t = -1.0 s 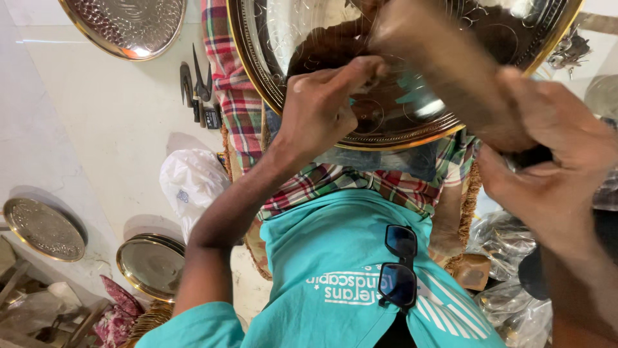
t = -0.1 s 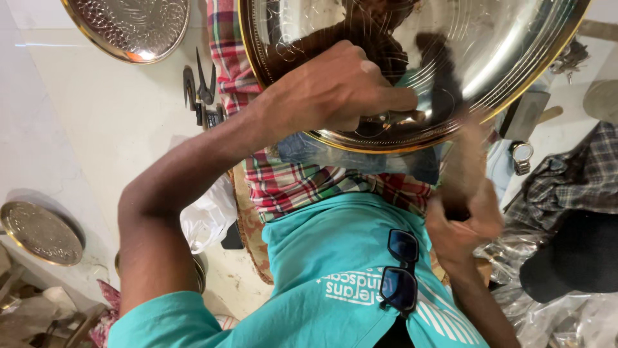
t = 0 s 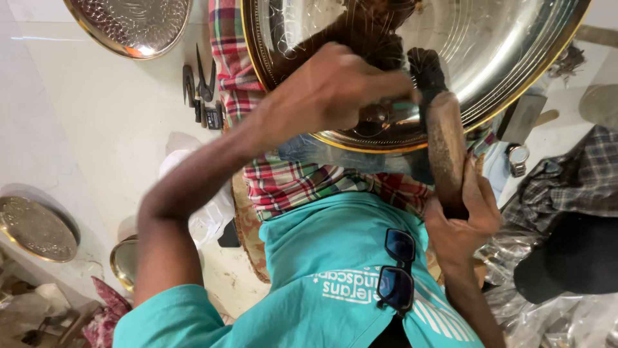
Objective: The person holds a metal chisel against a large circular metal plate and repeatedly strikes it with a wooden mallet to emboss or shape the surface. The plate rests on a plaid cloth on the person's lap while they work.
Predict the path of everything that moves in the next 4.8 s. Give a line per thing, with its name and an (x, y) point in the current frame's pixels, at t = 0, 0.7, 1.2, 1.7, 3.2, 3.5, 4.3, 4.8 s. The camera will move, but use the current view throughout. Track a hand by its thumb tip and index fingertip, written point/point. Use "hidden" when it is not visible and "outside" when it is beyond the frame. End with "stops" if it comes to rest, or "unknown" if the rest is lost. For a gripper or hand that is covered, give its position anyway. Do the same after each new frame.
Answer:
wooden mallet: (447, 155) (445, 83) (411, 74) (438, 78) (391, 48) (414, 65) (442, 96) (509, 148)
small metal chisel: (394, 104) (357, 82) (340, 97) (354, 81) (335, 87) (340, 84) (366, 83) (400, 93)
left hand: (382, 93)/(415, 94) (339, 94)/(361, 60) (334, 105)/(340, 71) (337, 96)/(353, 58) (329, 102)/(324, 61) (331, 101)/(329, 60) (353, 92)/(380, 70) (383, 92)/(411, 85)
right hand: (436, 194)/(470, 159) (485, 133)/(502, 68) (488, 123)/(445, 50) (469, 142)/(470, 64) (476, 109)/(423, 43) (488, 114)/(448, 42) (471, 156)/(492, 113) (450, 176)/(491, 142)

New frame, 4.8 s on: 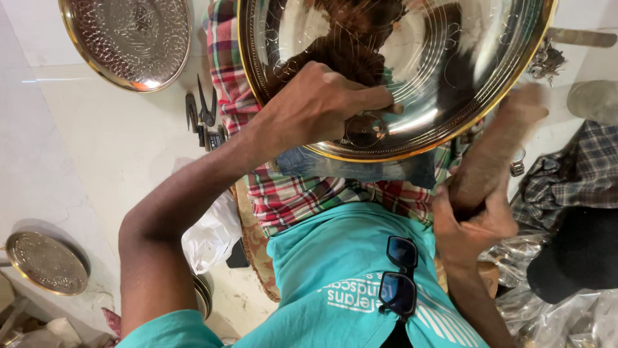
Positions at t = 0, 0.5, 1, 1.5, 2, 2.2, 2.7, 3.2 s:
wooden mallet: (494, 153) (419, 95) (361, 82) (397, 72) (423, 100) (431, 113) (468, 166) (478, 177)
small metal chisel: (384, 110) (349, 95) (327, 111) (347, 93) (352, 103) (366, 100) (383, 112) (386, 119)
left hand: (369, 110)/(394, 102) (326, 120)/(344, 86) (317, 118)/(321, 92) (332, 111)/(344, 78) (338, 115)/(355, 95) (358, 111)/(378, 90) (350, 102)/(400, 99) (345, 100)/(399, 107)
right hand: (443, 184)/(477, 149) (460, 156)/(472, 101) (444, 131)/(413, 78) (434, 127)/(422, 56) (463, 142)/(469, 84) (461, 164)/(476, 121) (442, 190)/(470, 158) (435, 193)/(457, 180)

